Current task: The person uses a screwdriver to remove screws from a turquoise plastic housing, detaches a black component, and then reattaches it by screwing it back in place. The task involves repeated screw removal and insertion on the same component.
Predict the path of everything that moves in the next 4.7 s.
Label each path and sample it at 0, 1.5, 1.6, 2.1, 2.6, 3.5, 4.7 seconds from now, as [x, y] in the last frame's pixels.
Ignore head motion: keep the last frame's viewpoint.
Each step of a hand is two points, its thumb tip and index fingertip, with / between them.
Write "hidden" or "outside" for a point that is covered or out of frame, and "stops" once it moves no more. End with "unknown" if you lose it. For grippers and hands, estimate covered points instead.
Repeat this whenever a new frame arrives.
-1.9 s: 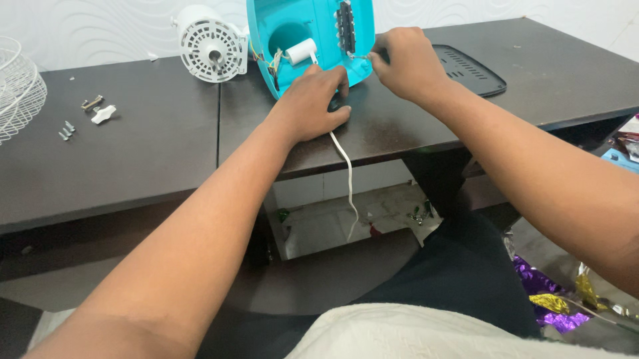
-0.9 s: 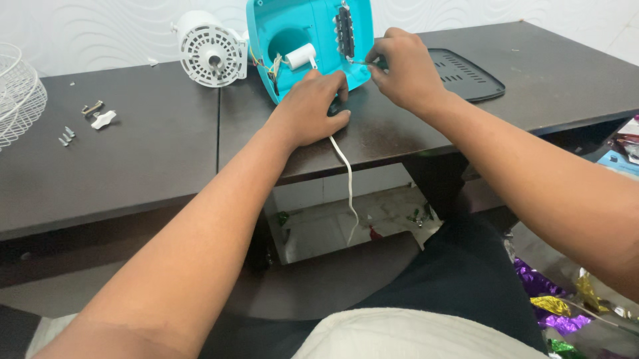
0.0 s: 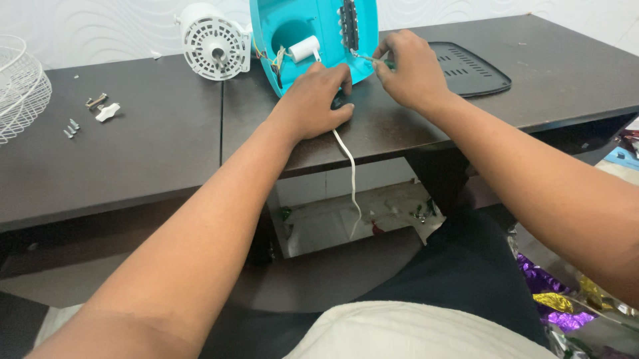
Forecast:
green-handled screwdriver: [379, 61] [385, 59] [383, 58] [380, 56] [384, 52] [380, 53] [402, 40]
small silver screw: [354, 53] hidden hidden [352, 48] [354, 64] [359, 67] [380, 52]
left hand: [349, 110]/[342, 90] [358, 51]/[348, 59] [355, 44]/[352, 61] [340, 43]/[343, 57] [321, 48]/[345, 59] [338, 38]/[347, 47] [370, 63]/[366, 58]
right hand: [378, 65]/[383, 58] [372, 58]/[380, 56] [375, 52]/[381, 58] [374, 60]/[375, 53] [377, 54]/[377, 46] [362, 71]/[371, 62] [385, 51]/[387, 54]

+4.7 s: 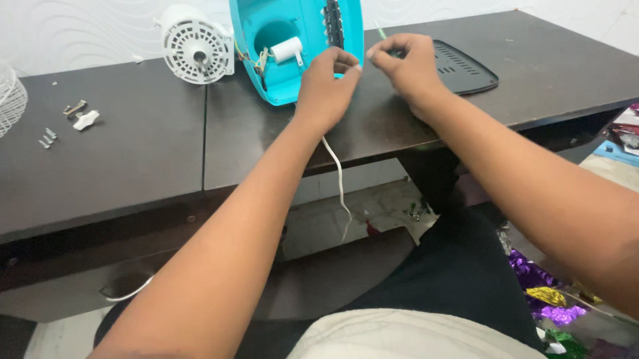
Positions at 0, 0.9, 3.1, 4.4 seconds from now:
green-handled screwdriver: [389, 44] [431, 21] [374, 24] [371, 5]
small silver screw: [367, 56] [414, 42] hidden hidden
left hand: [357, 68]/[353, 63] [356, 91]/[352, 84] unknown
right hand: [372, 56]/[374, 58] [422, 38]/[429, 34] [368, 21]/[369, 19] [367, 1]/[367, 4]

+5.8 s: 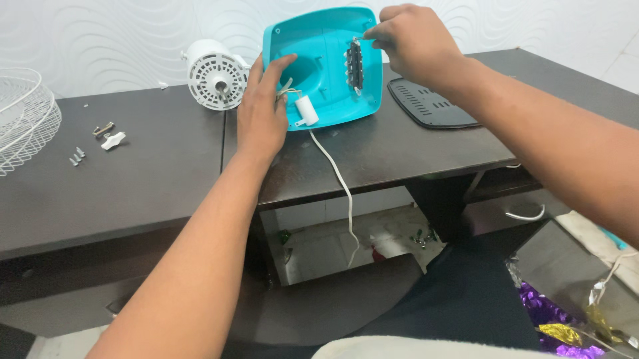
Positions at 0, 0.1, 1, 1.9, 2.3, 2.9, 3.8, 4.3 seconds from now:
right hand: [375, 43]/[371, 39] [376, 43]/[369, 39] [378, 37]/[374, 29] [368, 36]/[374, 28] [373, 39]/[375, 33] [377, 32]/[379, 25] stops

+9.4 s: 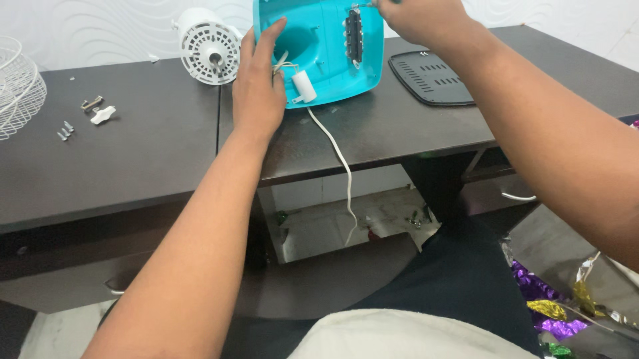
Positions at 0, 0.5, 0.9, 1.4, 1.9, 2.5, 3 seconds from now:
green-handled screwdriver: hidden hidden hidden [384, 12] [385, 22] [377, 9] [426, 11]

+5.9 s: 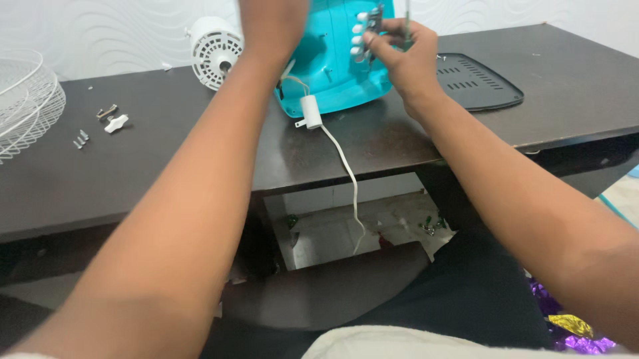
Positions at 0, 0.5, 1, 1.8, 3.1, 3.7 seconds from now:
green-handled screwdriver: [407, 28] [372, 65] [380, 84] [394, 84] [380, 103] [395, 85]
black push-button switch block: [369, 35] [340, 68] [355, 113] [355, 113] [361, 109] [371, 95]
right hand: [367, 38]/[371, 28] [345, 88]/[348, 61] [361, 91]/[358, 91] [412, 52]/[379, 37] [365, 120]/[364, 104] [377, 86]/[378, 79]

